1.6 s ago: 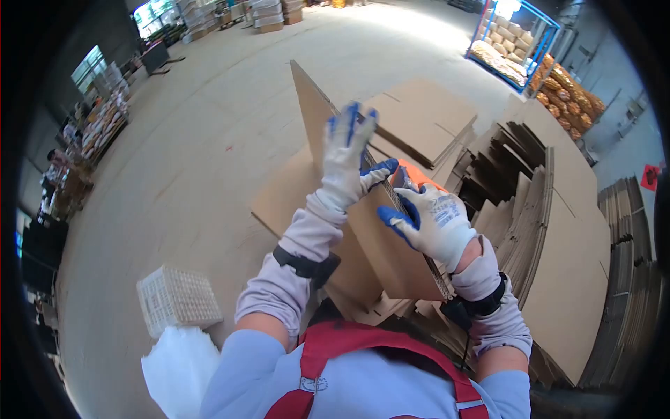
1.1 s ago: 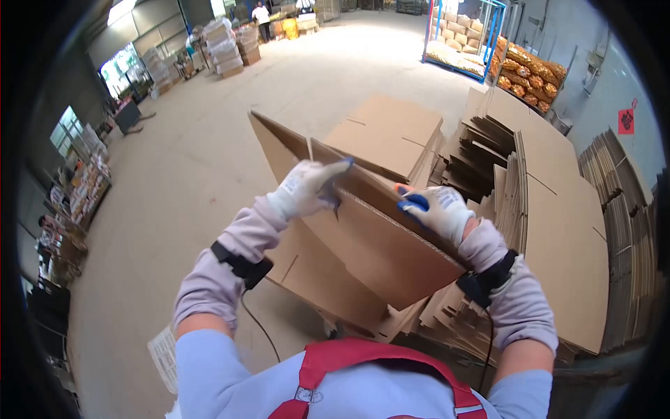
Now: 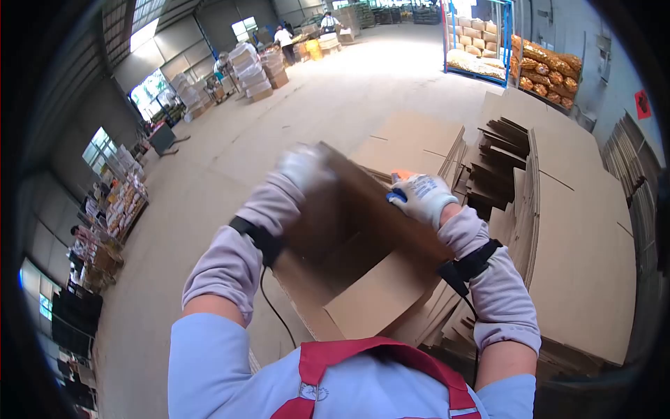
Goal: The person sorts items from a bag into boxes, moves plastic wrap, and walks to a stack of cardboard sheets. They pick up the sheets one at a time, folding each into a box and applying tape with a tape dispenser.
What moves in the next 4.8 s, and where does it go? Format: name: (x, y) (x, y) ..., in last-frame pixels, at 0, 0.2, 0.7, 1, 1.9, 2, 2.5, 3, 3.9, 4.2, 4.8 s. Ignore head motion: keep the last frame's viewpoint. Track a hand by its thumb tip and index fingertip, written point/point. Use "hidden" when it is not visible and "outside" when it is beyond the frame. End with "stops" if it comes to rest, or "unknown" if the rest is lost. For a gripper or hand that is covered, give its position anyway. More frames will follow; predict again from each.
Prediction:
blue and orange tape dispenser: (402, 181) (399, 178) (369, 210) (319, 193) (312, 213) (313, 211) (313, 214) (450, 335) hidden hidden (367, 303)
brown cardboard box: (351, 251) (346, 254) (342, 247) (343, 256) (306, 234) (306, 234) (319, 235) (365, 262) (335, 257) (257, 351) hidden
brown cardboard box: (317, 277) (317, 277) (317, 277) (317, 277) (317, 277) (317, 277) (317, 277) (317, 277) (317, 277) (317, 277) (346, 261)
left hand: (334, 189)/(324, 180) (320, 235)/(313, 228) (313, 190)/(299, 175) (311, 192)/(302, 189) (295, 195)/(293, 196) (283, 186)/(279, 189) (300, 188)/(295, 189) (322, 192)/(308, 181) (265, 236)/(258, 243) (195, 382)/(195, 390) (329, 314)/(326, 321)
right hand: (392, 199)/(400, 195) (380, 201)/(392, 195) (370, 245)/(363, 235) (340, 230)/(332, 219) (328, 230)/(325, 227) (328, 226)/(325, 224) (329, 223)/(323, 225) (470, 359)/(460, 354) (431, 282)/(429, 281) (333, 300)/(342, 313) (371, 305)/(367, 302)

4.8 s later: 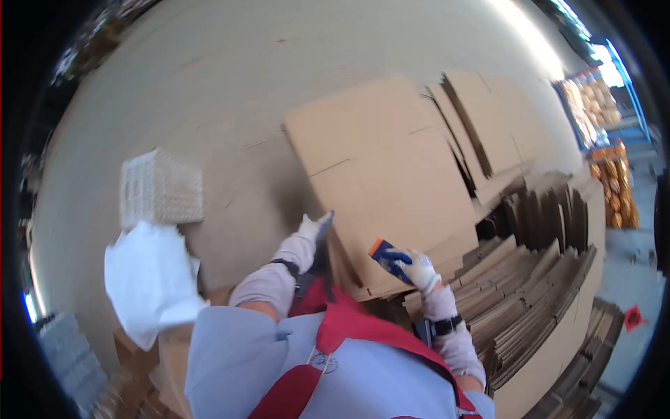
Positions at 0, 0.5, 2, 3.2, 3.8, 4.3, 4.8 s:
blue and orange tape dispenser: (387, 258) (438, 275) (555, 245) (511, 214) (476, 179) (482, 187) (487, 171)
brown cardboard box: (382, 178) (404, 206) (508, 298) (459, 226) (448, 210) (459, 203) (419, 199)
left hand: (318, 214)/(306, 213) (333, 229)/(330, 226) (448, 370)/(440, 340) (476, 89)/(472, 63) (471, 111)/(474, 92) (480, 140)/(464, 163) (412, 104)/(404, 102)
right hand: (392, 265)/(387, 256) (439, 292)/(440, 279) (544, 255)/(541, 247) (481, 241)/(480, 227) (471, 227)/(468, 210) (476, 242)/(474, 228) (495, 211)/(486, 194)

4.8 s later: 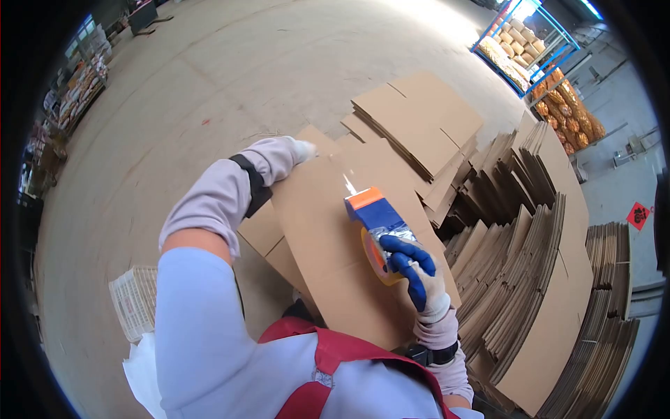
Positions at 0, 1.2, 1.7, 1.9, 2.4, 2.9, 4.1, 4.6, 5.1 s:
blue and orange tape dispenser: (378, 222) (406, 365) (349, 367) (325, 366) (266, 358) (391, 326) (447, 273) (480, 240) (475, 240)
brown cardboard box: (356, 246) (410, 305) (359, 258) (276, 299) outside hidden hidden hidden hidden
brown cardboard box: (267, 236) (267, 236) (267, 236) (267, 236) (267, 236) (341, 235) (383, 253) (386, 265) (373, 260)
left hand: (316, 162)/(310, 161) (424, 345)/(454, 321) (281, 210)/(257, 198) (182, 315)/(172, 309) (151, 394)/(141, 386) (312, 278)/(304, 279) (382, 250)/(411, 223) (425, 390)/(407, 374) (384, 316)/(374, 296)
right hand: (396, 258)/(386, 242) (414, 366)/(407, 359) (419, 302)/(417, 295) (382, 281)/(382, 278) (278, 362)/(277, 362) (398, 334)/(393, 327) (442, 292)/(448, 276) (472, 253)/(473, 242) (464, 255)/(468, 245)

